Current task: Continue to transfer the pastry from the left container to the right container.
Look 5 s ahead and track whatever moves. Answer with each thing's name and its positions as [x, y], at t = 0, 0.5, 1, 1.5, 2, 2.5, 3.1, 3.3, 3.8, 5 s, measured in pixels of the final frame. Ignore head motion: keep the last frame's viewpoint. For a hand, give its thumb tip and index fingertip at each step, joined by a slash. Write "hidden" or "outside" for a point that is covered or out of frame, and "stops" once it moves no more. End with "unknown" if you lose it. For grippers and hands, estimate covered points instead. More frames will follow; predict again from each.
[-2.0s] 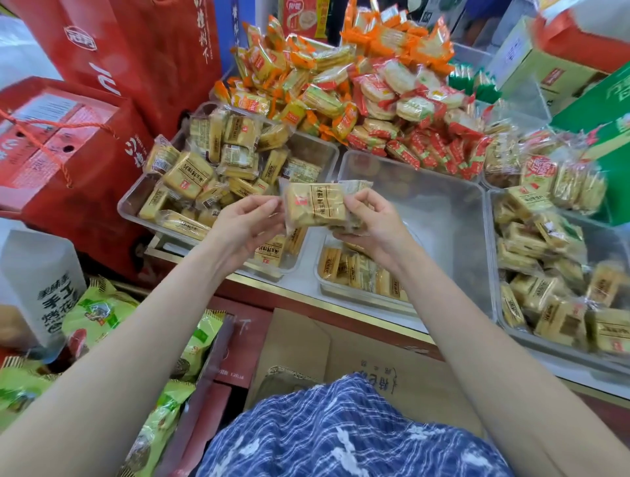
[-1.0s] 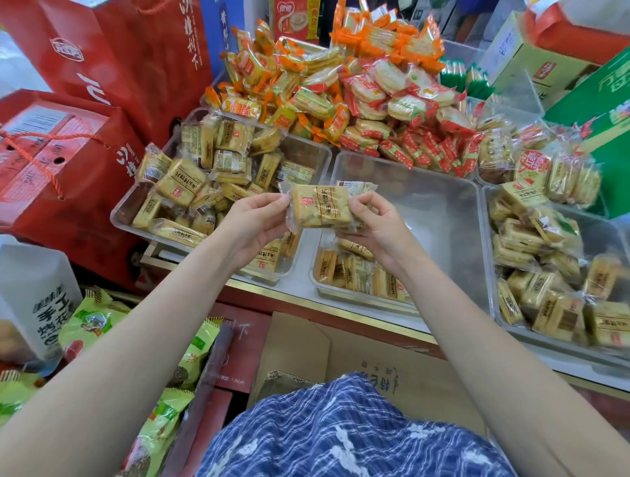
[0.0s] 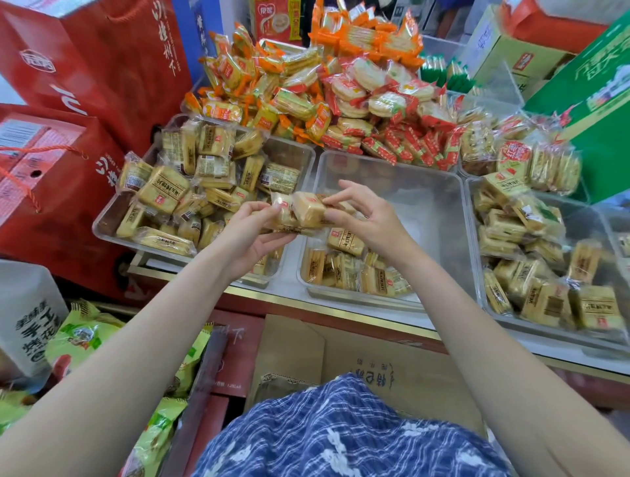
wrapped yellow pastry: [285, 212] [302, 202] [334, 206] [334, 206] [334, 206] [334, 206] hidden hidden hidden hidden
wrapped yellow pastry: [311, 210] [348, 212] [380, 253] hidden hidden hidden hidden hidden hidden hidden
wrapped yellow pastry: hidden hidden [243, 223] [243, 223] [243, 223] [274, 217] [287, 220] [289, 216] [290, 232] [284, 202]
wrapped yellow pastry: [223, 200] [223, 200] [223, 200] [223, 200] [223, 200] [265, 180] [329, 201] [326, 200] [335, 203] [336, 203]
left hand: [282, 207]/[277, 207] [294, 209]/[289, 199] [311, 226]/[327, 223] [210, 227]/[213, 217] [196, 240]/[203, 231] [249, 207]/[252, 214] [272, 215]/[273, 197] [274, 210]/[273, 200] [268, 211]/[265, 217] [269, 212]/[260, 210]
right hand: [323, 216]/[323, 207] [351, 225]/[351, 199] [391, 243]/[382, 235] [291, 202]/[285, 193] [242, 237]/[209, 194] [255, 221]/[260, 170] [333, 226]/[337, 182] [335, 202]/[332, 188] [344, 210]/[356, 189] [363, 213]/[363, 204]

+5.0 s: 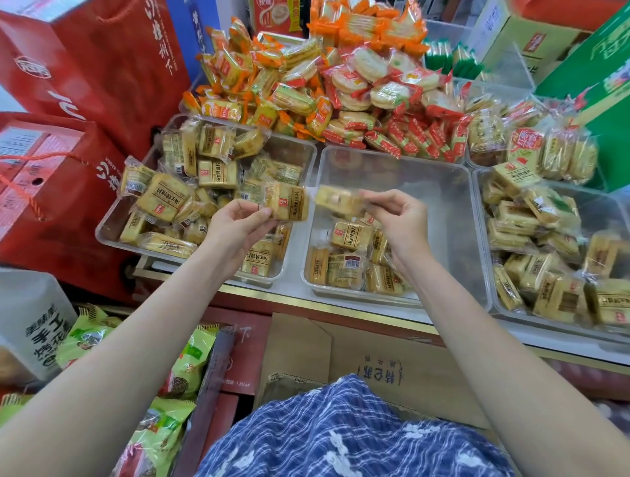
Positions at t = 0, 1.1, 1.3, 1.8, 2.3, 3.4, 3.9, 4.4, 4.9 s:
wrapped yellow pastry: [251, 190] [251, 190] [251, 190] [247, 200] [281, 213] [291, 212] [285, 203] [277, 205] [279, 211]
wrapped yellow pastry: [285, 172] [285, 172] [261, 175] [274, 180] [318, 183] [337, 192] [344, 191] [350, 189] [341, 195]
left hand: [270, 213]/[260, 211] [206, 249]/[199, 227] [214, 246]/[205, 225] [217, 249]/[204, 224] [285, 222]/[277, 206] [280, 196]/[292, 197] [291, 218]/[287, 201] [283, 222]/[275, 198] [285, 224]/[278, 179]
right hand: [367, 210]/[365, 202] [264, 201]/[266, 182] [252, 198]/[252, 156] [248, 224]/[251, 202] [311, 199]/[308, 179] [335, 217]/[345, 188] [343, 217]/[352, 189] [352, 209]/[362, 186] [342, 215]/[356, 169]

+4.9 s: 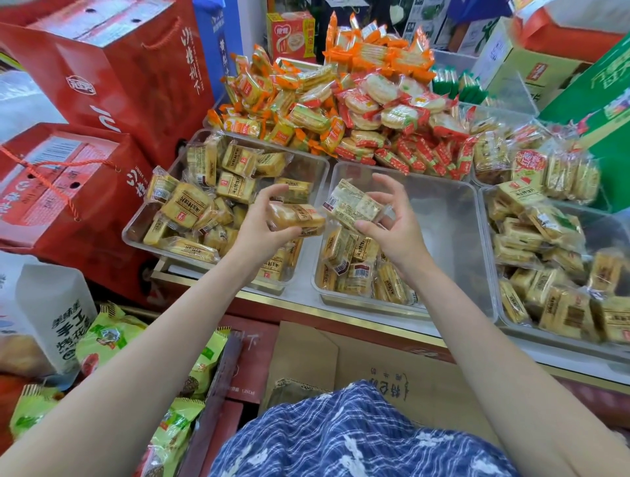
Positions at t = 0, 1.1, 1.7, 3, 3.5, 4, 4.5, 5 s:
wrapped yellow pastry: [296, 217] [309, 224] [371, 240] hidden hidden hidden hidden hidden
wrapped yellow pastry: [352, 206] [359, 213] [410, 242] hidden hidden hidden hidden hidden
wrapped yellow pastry: [265, 239] [265, 239] [265, 239] [265, 239] [285, 217] [280, 229] [290, 220] [300, 218]
wrapped yellow pastry: [294, 189] [294, 189] [294, 189] [285, 192] [310, 190] [342, 211] [350, 216] [358, 217]
left hand: [300, 230]/[296, 189] [306, 239]/[299, 200] [354, 256]/[371, 216] [247, 249]/[241, 242] [268, 221]/[270, 219] [271, 219]/[271, 227] [280, 222]/[288, 215] [299, 237]/[295, 206]
right hand: [354, 223]/[369, 181] [358, 227]/[381, 184] [402, 247]/[410, 233] [297, 228]/[281, 200] [284, 244]/[293, 203] [341, 228]/[360, 190] [358, 229]/[359, 214] [359, 231]/[364, 199]

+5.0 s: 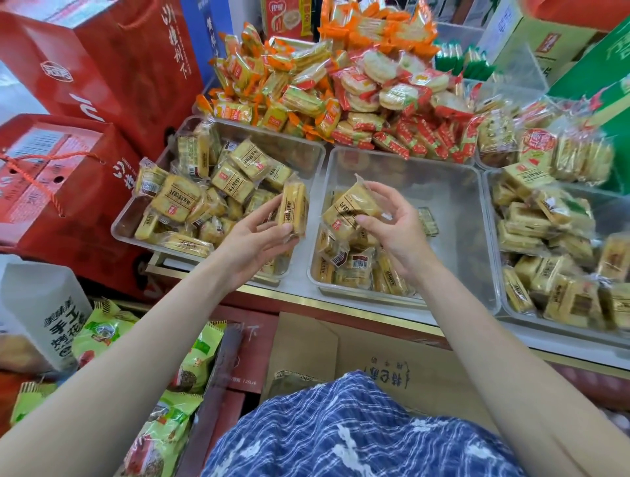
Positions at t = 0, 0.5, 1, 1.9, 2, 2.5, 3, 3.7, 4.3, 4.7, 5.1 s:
wrapped yellow pastry: [292, 208] [289, 209] [287, 195] [364, 215] [356, 213] [356, 213] [356, 213] hidden hidden hidden hidden
wrapped yellow pastry: [354, 206] [362, 203] [357, 189] [401, 216] [415, 216] stops
wrapped yellow pastry: hidden hidden hidden [264, 242] [264, 242] [264, 242] [253, 247] [295, 211] [305, 204] [316, 193] [373, 205]
left hand: [292, 229]/[287, 196] [287, 238]/[279, 197] [276, 209]/[289, 199] [353, 237]/[346, 231] [337, 230]/[338, 209] [217, 242]/[200, 223] [220, 241]/[205, 220] [261, 213]/[267, 215] [281, 221]/[282, 220] [285, 213]/[286, 206] [267, 219]/[275, 214]
right hand: [355, 221]/[359, 187] [359, 213]/[363, 180] [358, 205]/[369, 183] [409, 239]/[414, 228] [405, 236]/[408, 220] [286, 198]/[282, 194] [254, 260]/[246, 231] [319, 195]/[313, 197] [337, 190]/[341, 199] [341, 210]/[351, 204] [383, 219]/[388, 206]

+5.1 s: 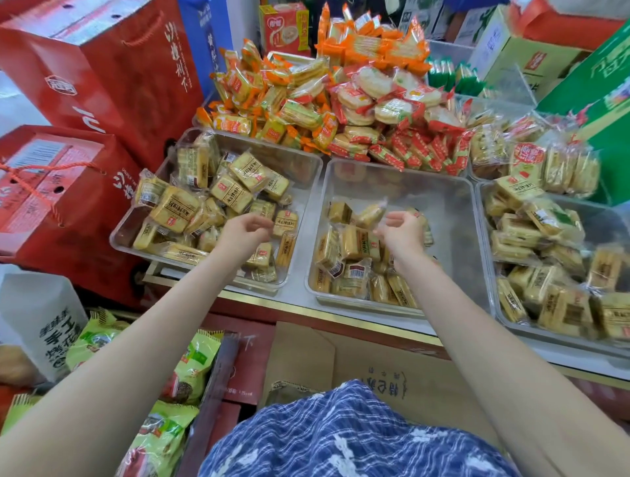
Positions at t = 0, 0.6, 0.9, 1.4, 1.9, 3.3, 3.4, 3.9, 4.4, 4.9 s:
wrapped yellow pastry: [259, 254] [259, 254] [250, 254] [274, 212] [291, 204] [308, 209] [334, 196] hidden hidden hidden
wrapped yellow pastry: [285, 250] [285, 250] [285, 250] [285, 250] [285, 250] [285, 250] [285, 250] [285, 250] [277, 269] [280, 263]
left hand: [265, 229]/[273, 224] [209, 252]/[201, 233] [211, 252]/[202, 231] [215, 236]/[211, 233] [258, 218]/[258, 215] [275, 230]/[279, 226] [271, 235]/[275, 232] [236, 252]/[221, 238] stops
right hand: [379, 230]/[384, 217] [276, 244]/[268, 230] [271, 253]/[265, 246] [281, 231]/[278, 194] [306, 216]/[314, 201] [339, 226]/[337, 220] [358, 220]/[357, 214] [325, 202]/[326, 199] [276, 263]/[277, 247] [279, 273]/[276, 244]

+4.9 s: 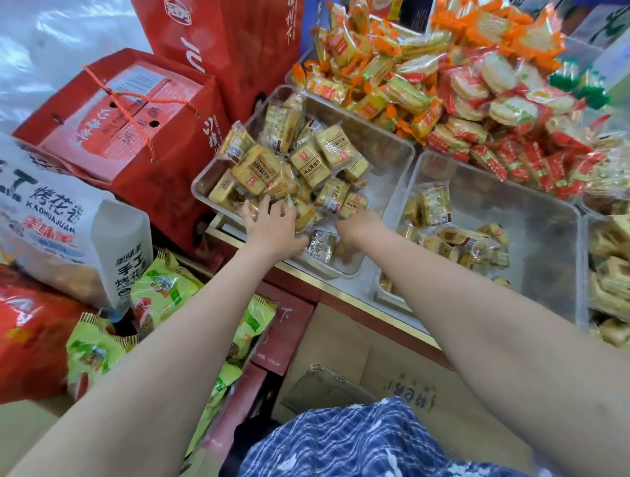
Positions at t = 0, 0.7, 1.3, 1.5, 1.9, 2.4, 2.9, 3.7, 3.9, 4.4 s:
wrapped yellow pastry: [346, 249] [353, 220] [388, 220] [392, 222] [399, 217] [393, 222] [410, 223] hidden hidden hidden
wrapped yellow pastry: [310, 164] [310, 164] [310, 164] [310, 164] [310, 164] [310, 164] [310, 164] [310, 164] [310, 162] [330, 168]
wrapped yellow pastry: [336, 146] [336, 146] [336, 146] [336, 146] [336, 146] [336, 146] [336, 146] [336, 146] [330, 140] [351, 156]
left hand: [307, 233]/[295, 211] [312, 203]/[307, 204] [367, 226]/[368, 198] [370, 227]/[369, 203] [366, 226]/[367, 222] [364, 214]/[361, 206] [379, 204]/[383, 198] [294, 219]/[283, 207] [300, 219]/[286, 212] [303, 216]/[293, 208]
right hand: [342, 258]/[343, 227] [353, 234]/[360, 193] [416, 221]/[420, 215] [425, 217]/[434, 218] [435, 215]/[441, 218] [432, 210]/[427, 214] [430, 223]/[436, 226] [347, 183]/[352, 154] [307, 187]/[314, 138] [320, 190]/[340, 152]

